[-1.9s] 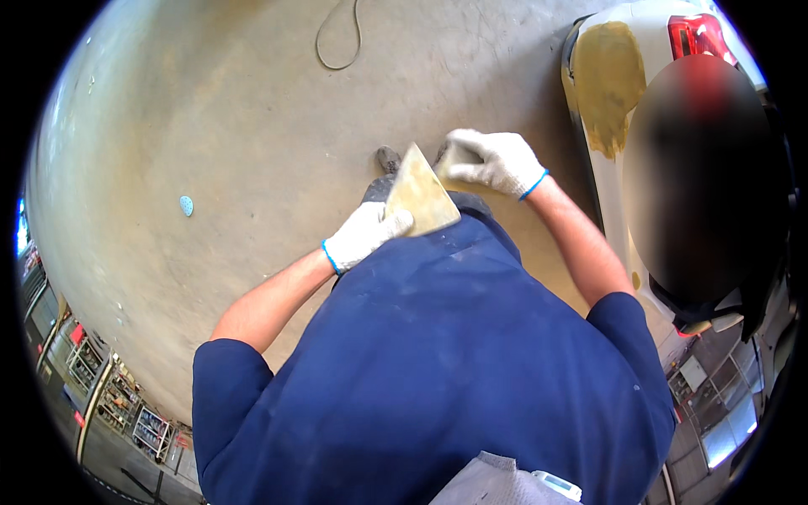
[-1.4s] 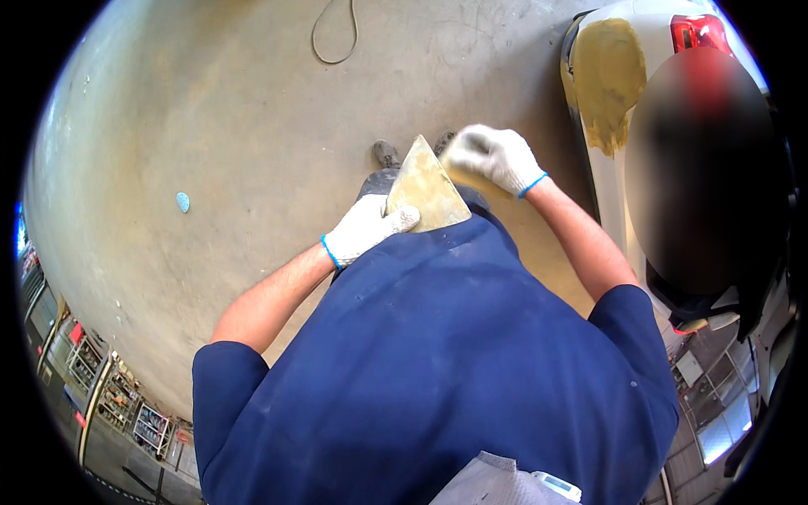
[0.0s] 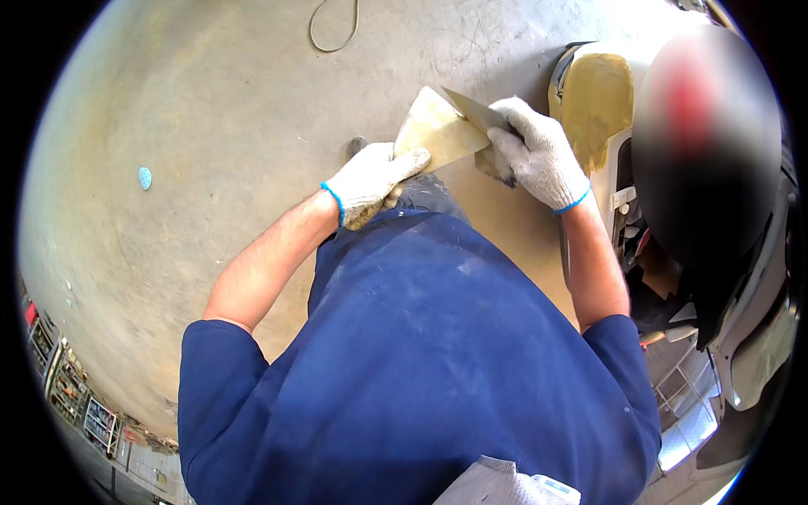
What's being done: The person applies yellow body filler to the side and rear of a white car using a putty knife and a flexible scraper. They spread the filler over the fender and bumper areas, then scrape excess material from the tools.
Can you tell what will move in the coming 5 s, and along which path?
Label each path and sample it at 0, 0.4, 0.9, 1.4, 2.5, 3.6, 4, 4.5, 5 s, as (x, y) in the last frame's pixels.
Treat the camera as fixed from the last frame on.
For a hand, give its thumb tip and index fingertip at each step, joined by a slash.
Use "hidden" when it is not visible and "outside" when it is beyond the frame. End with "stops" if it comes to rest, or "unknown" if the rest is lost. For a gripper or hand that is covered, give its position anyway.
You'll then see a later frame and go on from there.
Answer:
triangular putty knife: (429, 135) (474, 142) (580, 193) (625, 236) (601, 92) (619, 107) (606, 42) (589, 45) (558, 48)
rectangular flexible scraper: (484, 130) (532, 169) (608, 213) (663, 239) (637, 125) (629, 91) (624, 92) (649, 81) (600, 61)
left hand: (431, 155)/(419, 181) (466, 156)/(448, 176) (574, 212)/(548, 219) (628, 232)/(607, 241) (599, 96)/(584, 105) (621, 96)/(593, 99) (606, 52)/(586, 58) (585, 61)/(576, 64) (551, 65)/(544, 64)
right hand: (498, 130)/(493, 118) (543, 175)/(544, 158) (614, 219)/(623, 199) (667, 245)/(672, 227) (640, 126)/(638, 106) (636, 84)/(624, 79) (636, 90)/(637, 82) (646, 83)/(654, 77) (607, 78)/(601, 65)

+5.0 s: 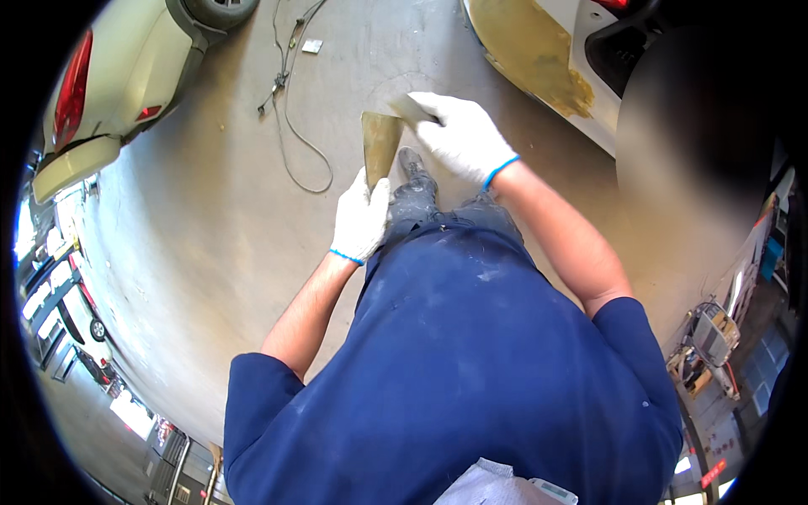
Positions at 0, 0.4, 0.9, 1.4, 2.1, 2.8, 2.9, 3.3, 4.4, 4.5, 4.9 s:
triangular putty knife: (380, 146) (499, 192) (623, 196) (606, 185) (477, 92) outside (471, 4) (602, 65) (598, 99) (599, 101) (606, 126)
rectangular flexible scraper: (412, 114) (573, 170) (656, 200) (634, 213) (556, 80) (568, 93) (586, 81) (617, 103) (614, 131) (616, 134) (620, 165)
white tube with yellow band: (637, 103) (637, 103) (637, 103) (637, 103) (637, 103) (637, 103) (637, 103) (637, 103) (623, 97) (636, 103) (652, 151)
left hand: (388, 184)/(388, 177) (494, 214)/(487, 185) (614, 227)/(603, 228) (602, 217)/(590, 212) (488, 128)/(481, 128) (467, 21)/(470, 24) (505, 33)/(506, 34) (620, 100)/(611, 101) (619, 131)/(605, 127) (620, 134)/(606, 129) (621, 153)/(611, 163)
right hand: (435, 127)/(422, 107) (587, 170)/(575, 146) (654, 210)/(654, 199) (650, 208)/(644, 197) (557, 91)/(551, 84) (578, 85)/(560, 80) (594, 72)/(576, 64) (633, 77)/(622, 78) (628, 79)/(623, 75) (643, 83)/(631, 81) (665, 149)/(645, 138)

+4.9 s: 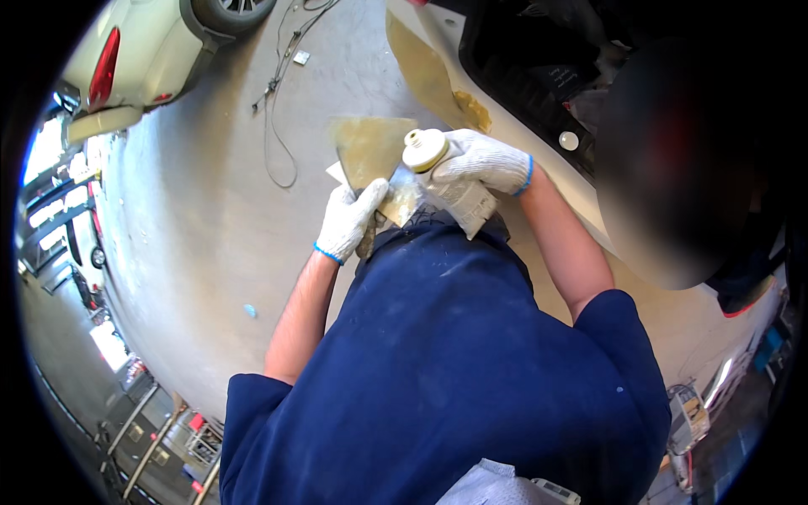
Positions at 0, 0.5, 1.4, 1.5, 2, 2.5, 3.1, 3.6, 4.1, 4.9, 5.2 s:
triangular putty knife: (369, 153) (372, 207) (341, 205) (340, 205) (340, 206) (336, 195) (337, 194) (328, 192) (328, 195) (362, 151) (363, 141)
rectangular flexible scraper: (394, 198) (359, 232) (324, 225) (323, 225) (322, 223) (315, 212) (318, 215) (307, 210) (356, 217) (395, 181) (399, 177)
white tube with yellow band: (451, 181) (388, 197) (372, 255) (371, 255) (370, 256) (369, 258) (360, 259) (375, 256) (490, 179) (520, 102) (520, 102)
left hand: (384, 184)/(387, 196) (376, 238)/(383, 246) (348, 238)/(355, 238) (347, 237)/(354, 240) (349, 240)/(354, 241) (338, 230)/(336, 223) (348, 232)/(351, 226) (336, 224)/(335, 215) (352, 218)/(353, 222) (385, 181)/(385, 185) (391, 175)/(389, 176)
right hand: (430, 175)/(412, 162) (380, 178)/(373, 163) (354, 240)/(361, 231) (353, 239)/(361, 231) (355, 240)/(363, 234) (355, 233)/(361, 233) (349, 236)/(355, 231) (363, 231)/(368, 231) (498, 159)/(499, 146) (536, 100)/(545, 91) (540, 149)/(552, 124)

